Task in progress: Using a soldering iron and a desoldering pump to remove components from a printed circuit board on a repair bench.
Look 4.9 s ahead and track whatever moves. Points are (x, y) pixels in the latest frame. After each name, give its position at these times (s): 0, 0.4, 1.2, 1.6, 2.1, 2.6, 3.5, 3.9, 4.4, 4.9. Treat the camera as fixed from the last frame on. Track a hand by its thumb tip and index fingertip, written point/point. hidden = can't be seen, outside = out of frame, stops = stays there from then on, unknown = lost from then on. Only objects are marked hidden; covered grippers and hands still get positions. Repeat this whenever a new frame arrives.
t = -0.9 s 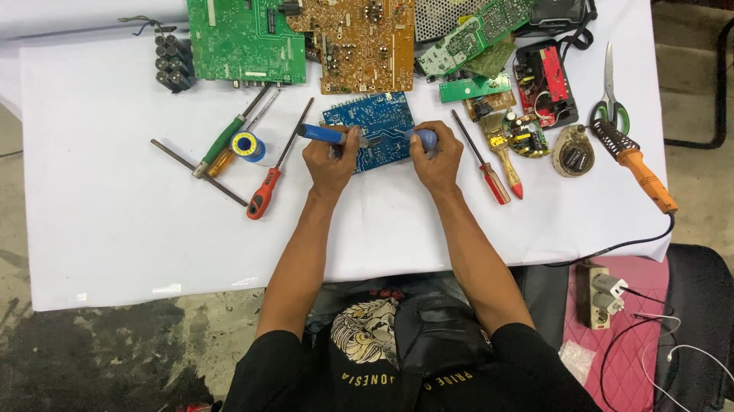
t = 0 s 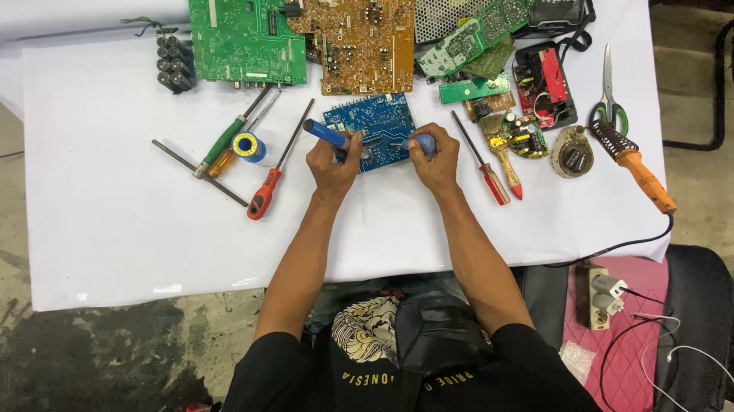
blue desoldering pump: (333, 137) (320, 136) (342, 144) (339, 144) (342, 143) (340, 146) (344, 146) stops
blue-handled soldering iron: (420, 143) (423, 132) (405, 140) (413, 132) (404, 142) (408, 138) (400, 142) (400, 139) (405, 140) (407, 138)
left hand: (357, 132)/(350, 142) (346, 123)/(342, 131) (368, 132)/(362, 133) (367, 131)/(361, 130) (371, 132)/(363, 128) stops
right hand: (410, 139)/(413, 140) (415, 132)/(418, 126) (397, 142)/(402, 131) (404, 135)/(412, 124) (394, 144)/(401, 133) (396, 141)/(404, 127) (390, 146)/(397, 130) (391, 143)/(399, 125) stops

